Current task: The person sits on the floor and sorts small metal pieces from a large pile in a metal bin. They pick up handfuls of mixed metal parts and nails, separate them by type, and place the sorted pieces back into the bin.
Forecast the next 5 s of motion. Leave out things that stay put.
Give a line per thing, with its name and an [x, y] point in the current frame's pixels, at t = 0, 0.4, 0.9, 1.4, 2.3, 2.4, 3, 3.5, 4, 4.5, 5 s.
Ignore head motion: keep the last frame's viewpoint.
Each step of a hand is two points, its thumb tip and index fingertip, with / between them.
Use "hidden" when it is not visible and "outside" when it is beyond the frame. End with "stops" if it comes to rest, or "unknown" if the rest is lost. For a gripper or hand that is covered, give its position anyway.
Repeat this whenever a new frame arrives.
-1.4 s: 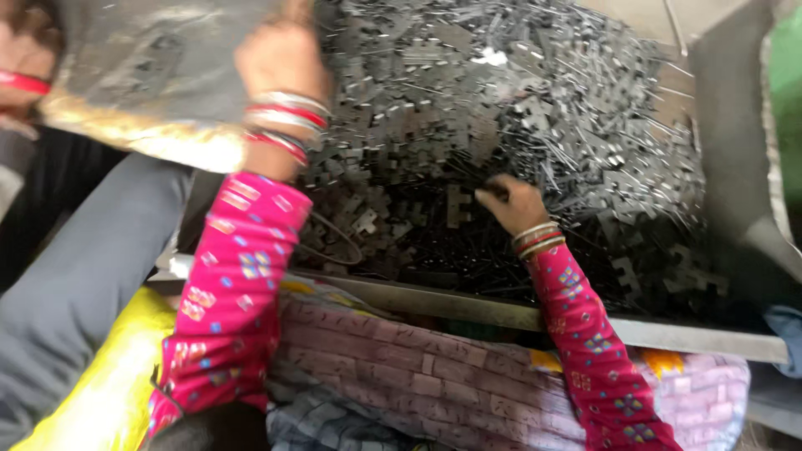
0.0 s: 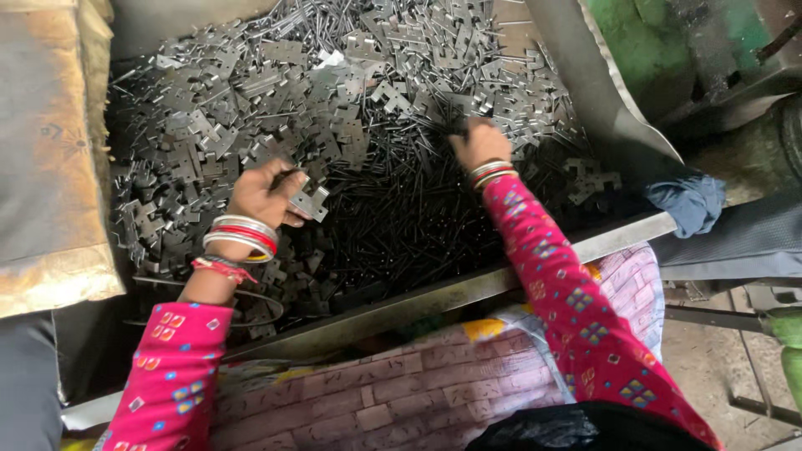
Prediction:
U-shaped metal wire tool: [232, 302] [232, 302] [232, 302] [232, 302] [232, 302] [232, 302] [232, 302] [232, 302] [232, 302] [229, 284] [227, 268]
steel hinge leaf: [308, 200] [322, 207] [308, 180] [332, 201] [383, 206] [348, 190] hidden hidden hidden hidden hidden
steel hinge leaf: [469, 108] [494, 107] [541, 119] hidden hidden hidden hidden hidden hidden hidden hidden
small dark metal hinge piece: hidden hidden hidden hidden hidden hidden hidden hidden [210, 186] [75, 166] [82, 172]
left hand: [302, 182]/[303, 181] [319, 210]/[317, 180] [303, 174]/[309, 172] [328, 195]/[326, 192] [385, 214]/[369, 194] [346, 198]/[341, 185] [120, 153]/[100, 145] [247, 286]/[239, 278] [226, 190]/[209, 181] [101, 156]/[72, 144] [101, 160]/[76, 152]
right hand: [452, 143]/[465, 132] [481, 133]/[481, 123] [565, 88]/[530, 107] [408, 195]/[430, 185] [392, 177]/[358, 195] [390, 185]/[357, 194] [366, 234]/[360, 228] [358, 267]/[360, 250] [289, 296]/[281, 272] [256, 293]/[241, 272] [289, 249]/[255, 233]

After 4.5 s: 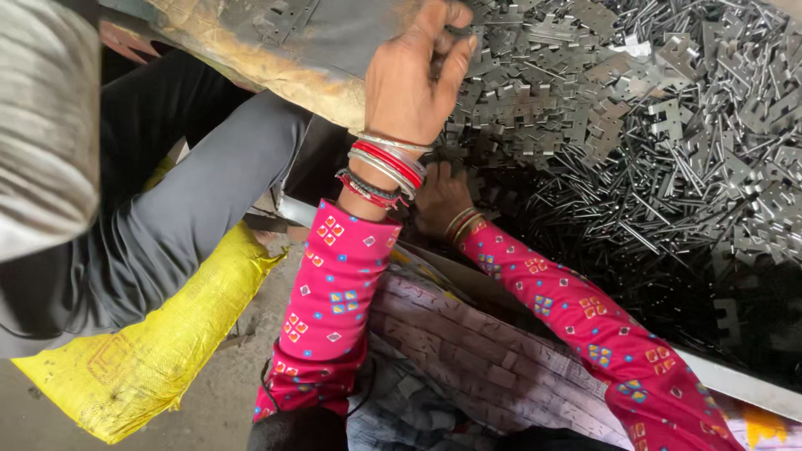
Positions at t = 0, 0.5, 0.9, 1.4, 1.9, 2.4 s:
U-shaped metal wire tool: [440, 198] [440, 185] [514, 204] [614, 179] [594, 240] [663, 246]
small dark metal hinge piece: [449, 40] [441, 47] [441, 49] [473, 78] [473, 108] [485, 125]
left hand: [472, 41]/[463, 19] [461, 44]/[452, 27] [470, 38]/[462, 27] [496, 81]/[487, 62] [491, 115]/[487, 95] [505, 139]/[493, 116]
right hand: [426, 214]/[427, 189] [477, 196]/[462, 165] [573, 221]/[546, 188] [688, 222]/[670, 180] [623, 275]/[603, 225] [687, 280]/[686, 235]

